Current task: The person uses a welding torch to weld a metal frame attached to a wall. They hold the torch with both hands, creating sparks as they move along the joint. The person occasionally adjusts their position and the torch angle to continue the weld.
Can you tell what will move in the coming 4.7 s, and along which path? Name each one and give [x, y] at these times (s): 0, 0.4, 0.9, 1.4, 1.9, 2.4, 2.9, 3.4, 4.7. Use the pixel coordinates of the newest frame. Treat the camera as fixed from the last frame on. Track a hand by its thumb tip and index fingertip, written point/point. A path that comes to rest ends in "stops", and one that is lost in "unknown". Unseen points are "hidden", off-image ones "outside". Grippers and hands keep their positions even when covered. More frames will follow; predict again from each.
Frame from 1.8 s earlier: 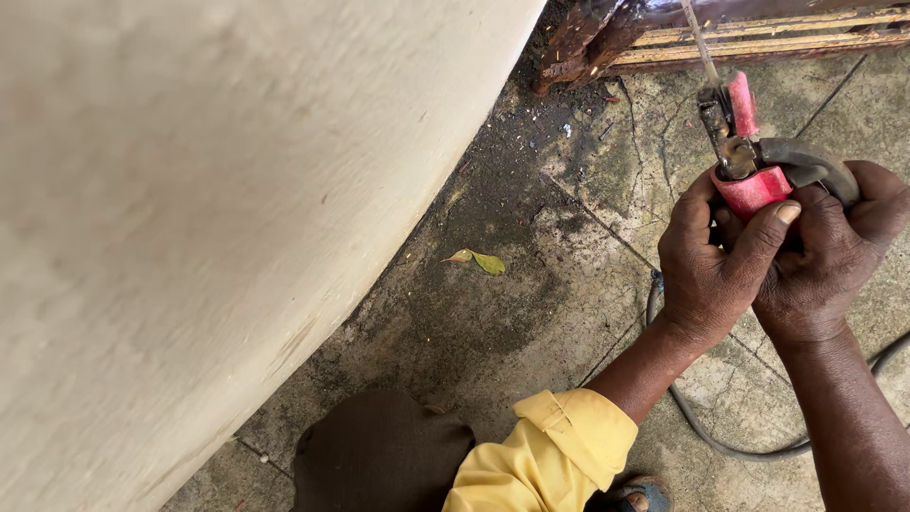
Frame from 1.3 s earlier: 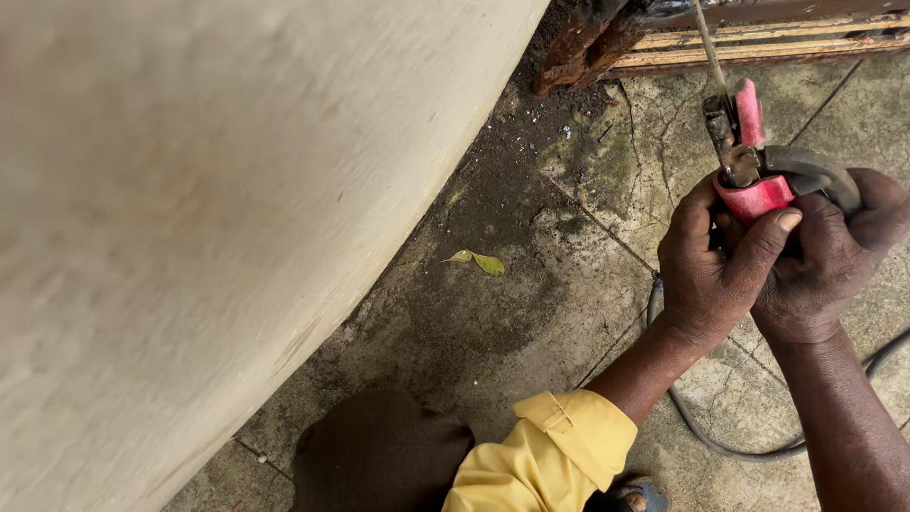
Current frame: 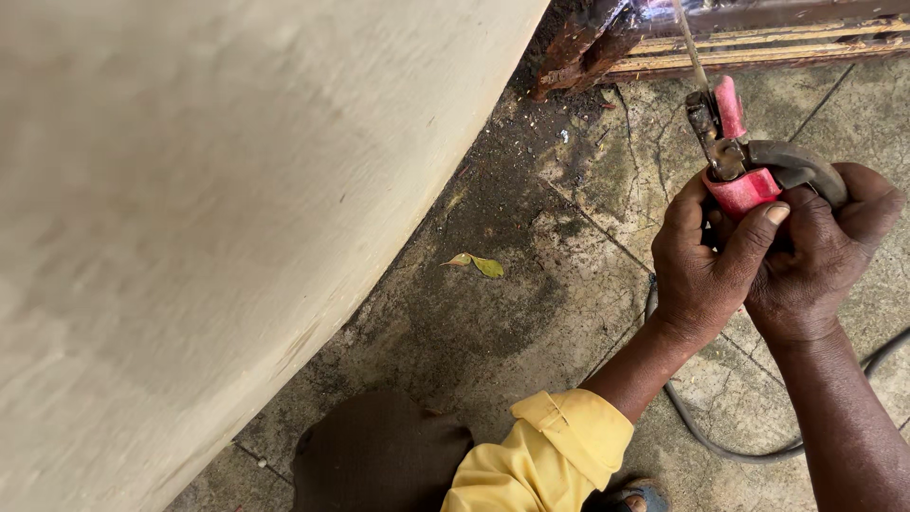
red welding electrode holder with rod: [738, 179] [734, 191] [732, 177] [799, 156] [747, 179] [739, 173] [742, 171] [739, 172] [748, 170]
left hand: [779, 210]/[737, 187] [780, 218]/[738, 193] [773, 206]/[736, 184] [816, 233]/[750, 188] [797, 228]/[748, 193] [784, 217]/[735, 185] stops
right hand: [727, 222]/[783, 202] [744, 222]/[781, 209] [736, 224]/[773, 209] [774, 203]/[779, 195] [767, 213]/[790, 199] [726, 212]/[768, 184] [755, 218]/[793, 196] [741, 221]/[792, 203] [758, 216]/[796, 200]

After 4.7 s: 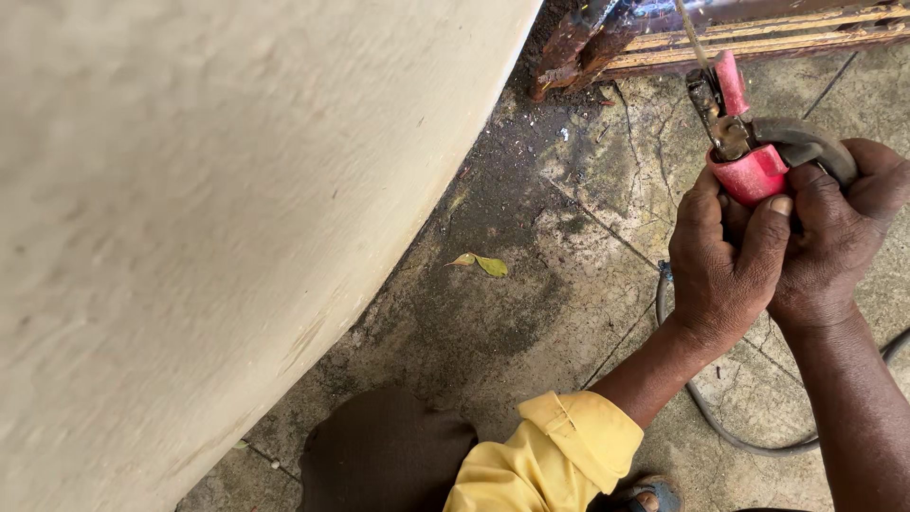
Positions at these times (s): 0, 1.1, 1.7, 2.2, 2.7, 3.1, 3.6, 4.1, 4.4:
red welding electrode holder with rod: [744, 161] [719, 156] [727, 158] [756, 169] [719, 151] [721, 156] [740, 161] [710, 150] [715, 148]
left hand: [784, 206]/[749, 182] [763, 192]/[737, 184] [768, 196]/[742, 186] [783, 204]/[748, 180] [761, 189]/[736, 180] [762, 194]/[739, 186] [774, 198]/[744, 191] [754, 184]/[731, 186] [758, 184]/[731, 184]
right hand: [757, 207]/[794, 190] [761, 191]/[776, 179] [767, 178]/[786, 172] [736, 193]/[776, 177] [751, 194]/[770, 176] [733, 199]/[774, 178] [729, 200]/[778, 179] [760, 185]/[767, 169] [757, 187]/[770, 173]

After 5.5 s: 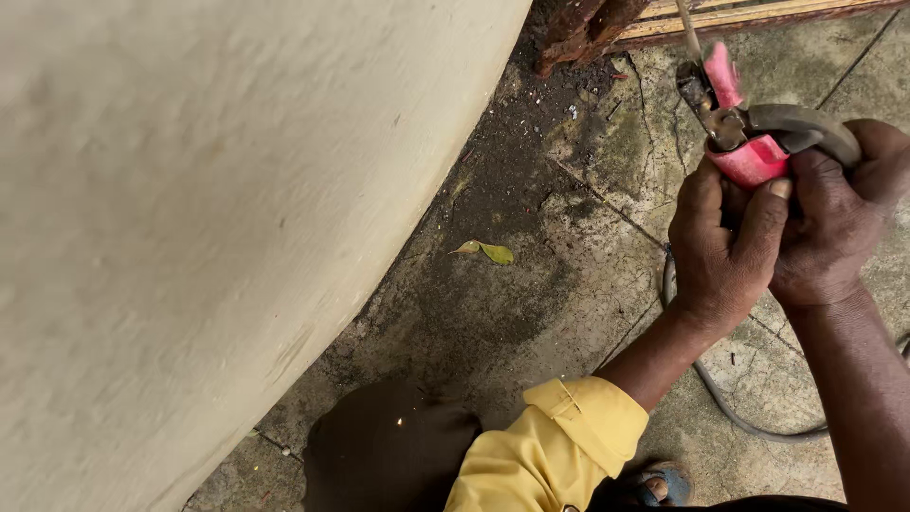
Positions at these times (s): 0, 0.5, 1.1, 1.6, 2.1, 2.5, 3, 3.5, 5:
red welding electrode holder with rod: [741, 148] [729, 135] [733, 135] [734, 134] [736, 132] [746, 151] [719, 128] stops
left hand: [784, 186]/[754, 173] [773, 173]/[749, 170] [777, 174]/[753, 178] [778, 173]/[752, 173] [780, 170]/[755, 160] [789, 185]/[755, 165] [764, 166]/[740, 160] [773, 167]/[749, 167] [767, 164]/[745, 160]
right hand: [764, 179]/[784, 164] [783, 171]/[792, 162] [765, 170]/[791, 155] [768, 180]/[790, 160] [773, 180]/[794, 158] [768, 171]/[794, 164] [769, 149]/[787, 142] [766, 162]/[780, 152] [755, 154]/[779, 144]

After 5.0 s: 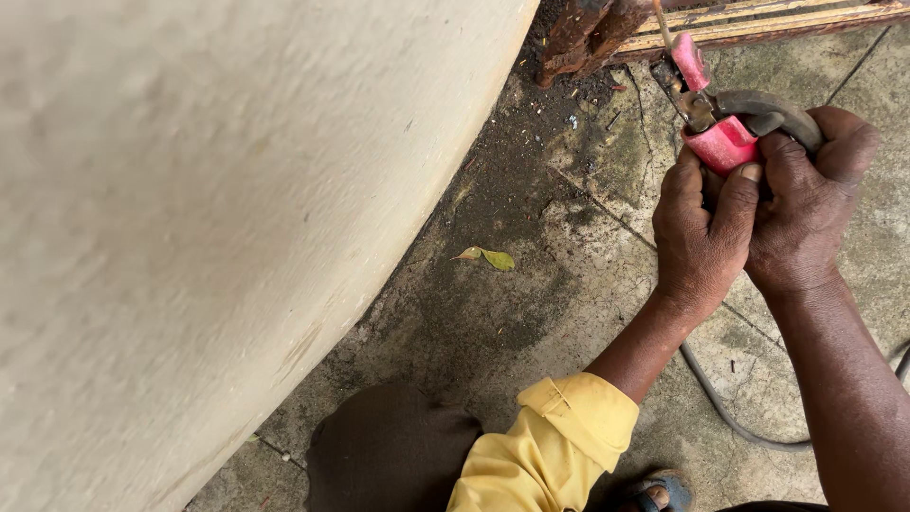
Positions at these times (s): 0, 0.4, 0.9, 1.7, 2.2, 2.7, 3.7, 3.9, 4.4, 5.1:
red welding electrode holder with rod: [714, 132] [723, 138] [702, 137] [747, 120] [707, 134] [714, 132] [721, 143] [713, 134] stops
left hand: [755, 170]/[734, 167] [757, 180]/[736, 168] [746, 172]/[727, 162] [785, 181]/[722, 148] [753, 172]/[730, 168] [760, 171]/[739, 163] [767, 177]/[741, 174] [761, 172]/[737, 176] [765, 170]/[739, 164] [764, 170]/[737, 168]
right hand: [745, 161]/[767, 151] [765, 165]/[788, 151] [764, 146]/[790, 130] [730, 166]/[769, 142] [767, 142]/[798, 127] [775, 147]/[807, 127] [782, 147]/[807, 130] [779, 149]/[811, 130] [781, 142]/[812, 127] [778, 141]/[805, 132]

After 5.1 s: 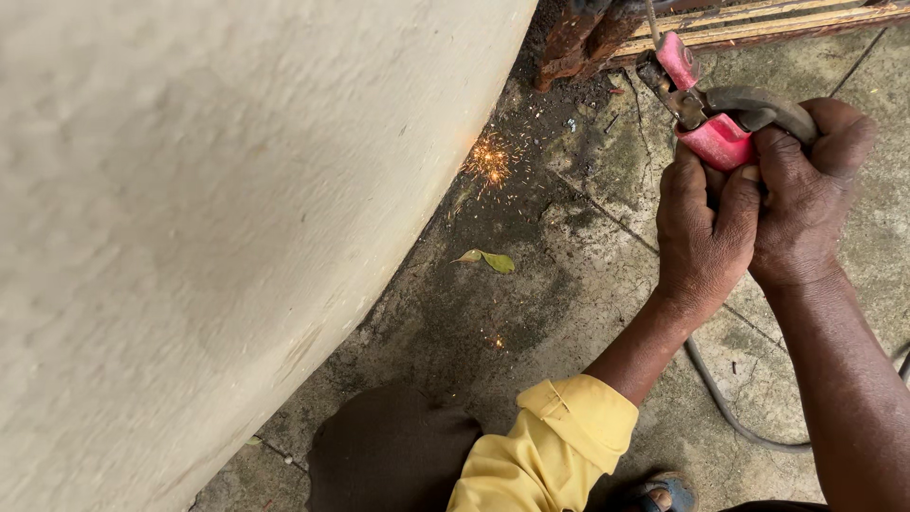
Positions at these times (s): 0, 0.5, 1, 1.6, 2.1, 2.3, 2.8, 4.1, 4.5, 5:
left hand: [755, 170]/[729, 169] [759, 169]/[733, 159] [755, 172]/[725, 160] [754, 172]/[724, 143] [748, 172]/[715, 144] [743, 169]/[714, 152] [751, 169]/[720, 143] [752, 171]/[712, 137] [754, 170]/[715, 137] [750, 167]/[724, 143]
right hand: [769, 142]/[796, 133] [774, 140]/[804, 126] [765, 146]/[797, 129] [774, 141]/[799, 131] [750, 148]/[771, 133] [752, 137]/[778, 117] [767, 132]/[793, 114] [766, 136]/[795, 120] [764, 135]/[785, 125] [767, 136]/[798, 114]

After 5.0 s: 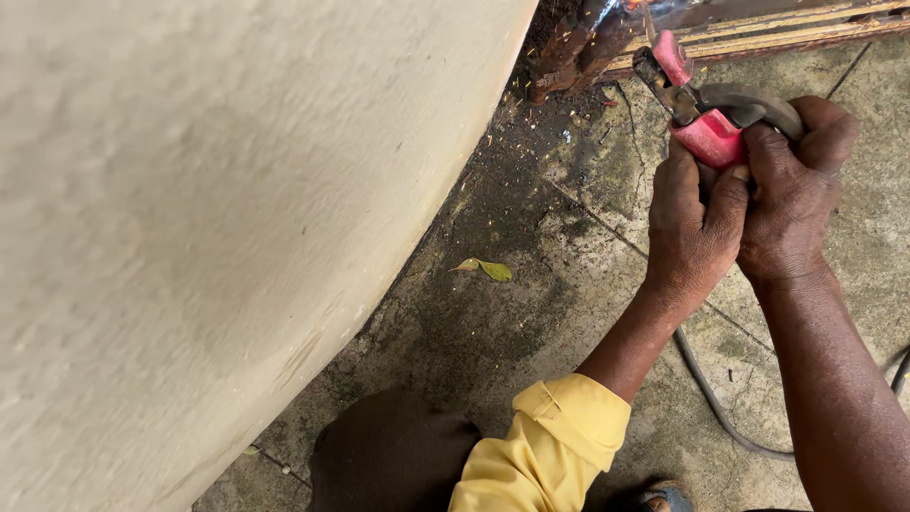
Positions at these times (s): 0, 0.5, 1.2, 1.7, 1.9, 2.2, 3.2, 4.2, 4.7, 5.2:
left hand: [744, 170]/[718, 147] [754, 172]/[719, 142] [742, 168]/[713, 135] [745, 169]/[723, 147] [745, 167]/[725, 157] [749, 169]/[722, 142] [737, 172]/[710, 142] [723, 171]/[684, 129] [725, 169]/[704, 136] [730, 173]/[699, 130]
right hand: [760, 140]/[790, 119] [749, 150]/[775, 132] [759, 137]/[790, 119] [755, 137]/[772, 121] [754, 139]/[780, 117] [762, 137]/[797, 114] [749, 140]/[778, 118] [737, 136]/[767, 113] [742, 140]/[769, 120] [750, 141]/[778, 121]

